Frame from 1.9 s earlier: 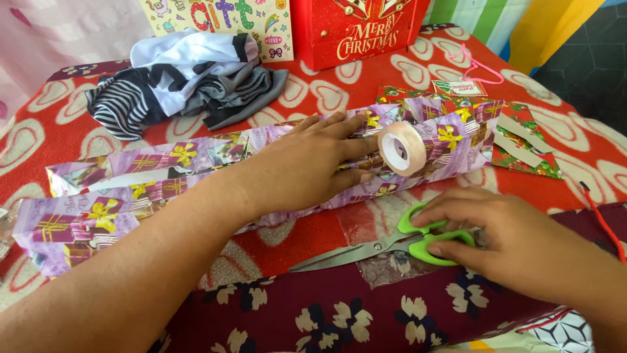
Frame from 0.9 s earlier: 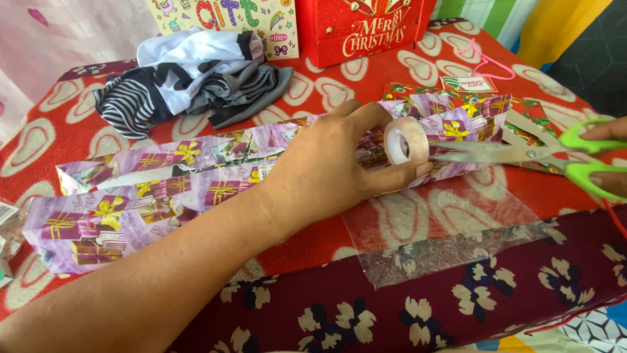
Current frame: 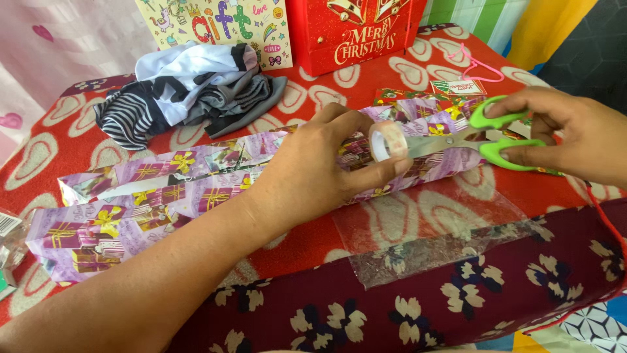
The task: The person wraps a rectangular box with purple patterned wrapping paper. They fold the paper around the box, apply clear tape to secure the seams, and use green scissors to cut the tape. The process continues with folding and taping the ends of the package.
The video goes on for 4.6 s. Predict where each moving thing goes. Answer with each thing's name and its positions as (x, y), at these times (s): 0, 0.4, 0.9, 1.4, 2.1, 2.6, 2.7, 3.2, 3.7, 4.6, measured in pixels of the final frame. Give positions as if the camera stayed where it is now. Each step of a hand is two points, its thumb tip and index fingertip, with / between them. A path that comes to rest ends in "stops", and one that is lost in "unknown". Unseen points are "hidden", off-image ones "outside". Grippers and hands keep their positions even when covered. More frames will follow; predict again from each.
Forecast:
green-handled scissors: (450, 140) (436, 136) (447, 132) (433, 128) (449, 118) (440, 223) (434, 221) (424, 234) stops
roll of clear tape: (389, 143) (387, 138) (391, 136) (388, 130) (371, 113) (372, 123) (375, 123) (368, 126) (417, 198) (385, 248)
box in purple patterned wrapping paper: (265, 181) (265, 181) (265, 181) (265, 181) (265, 181) (265, 181) (265, 181) (265, 181) (265, 181) (277, 164)
left hand: (399, 173)/(370, 126) (401, 165)/(370, 123) (402, 163)/(374, 127) (401, 153)/(380, 128) (378, 125)/(367, 117) (374, 128)/(357, 120) (379, 124)/(364, 108) (364, 120)/(366, 117) (414, 246)/(401, 174) (285, 201)/(296, 119)
right hand: (505, 159)/(494, 117) (483, 152)/(471, 112) (501, 147)/(481, 105) (484, 141)/(472, 105) (504, 127)/(492, 98) (500, 216)/(473, 191) (492, 221)/(465, 197) (474, 156)/(456, 143) (414, 212)/(401, 173) (400, 184)/(397, 150)

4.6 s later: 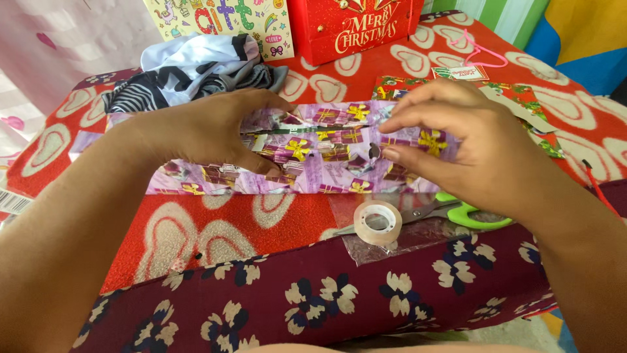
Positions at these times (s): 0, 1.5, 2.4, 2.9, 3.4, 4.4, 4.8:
box in purple patterned wrapping paper: (274, 149) (285, 146) (283, 151) (284, 151) (285, 152) (288, 142) (288, 143)
left hand: (279, 181)/(291, 103) (294, 186)/(288, 115) (301, 188)/(312, 118) (310, 188)/(300, 102) (308, 185)/(317, 122) (312, 178)/(311, 100) (318, 176)/(312, 99)
right hand: (388, 161)/(385, 128) (291, 194)/(296, 109) (373, 136)/(371, 100) (385, 141)/(382, 103) (394, 131)/(394, 121) (418, 196)/(406, 181) (358, 256)/(342, 201)

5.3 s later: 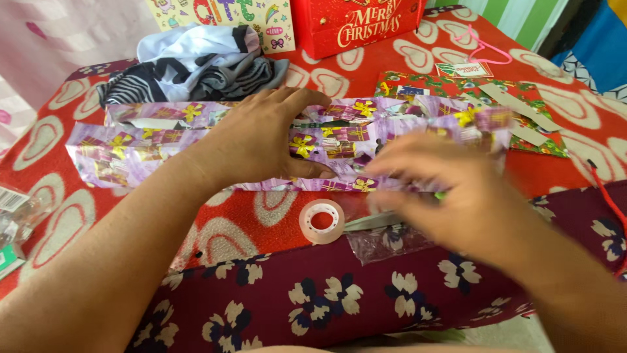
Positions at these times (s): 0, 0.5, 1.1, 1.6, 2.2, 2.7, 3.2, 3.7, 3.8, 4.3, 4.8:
box in purple patterned wrapping paper: (292, 144) (281, 136) (266, 134) (268, 133) (275, 130) (265, 135) (266, 137) (263, 135) (266, 134) stops
left hand: (322, 180)/(326, 103) (317, 172)/(330, 101) (279, 170)/(300, 98) (334, 164)/(331, 106) (334, 168)/(333, 133) (350, 173)/(352, 149) (348, 173)/(352, 144) (350, 177)/(352, 148) (350, 158)/(355, 136) (371, 141)/(383, 96) (355, 122)/(373, 112)
right hand: (374, 204)/(368, 172) (398, 171)/(390, 133) (367, 173)/(352, 138) (386, 163)/(386, 112) (352, 170)/(342, 142) (420, 135)/(424, 129) (414, 146)/(404, 153) (448, 124)/(446, 112) (450, 137)/(432, 98) (419, 132)/(419, 113) (443, 123)/(429, 106)

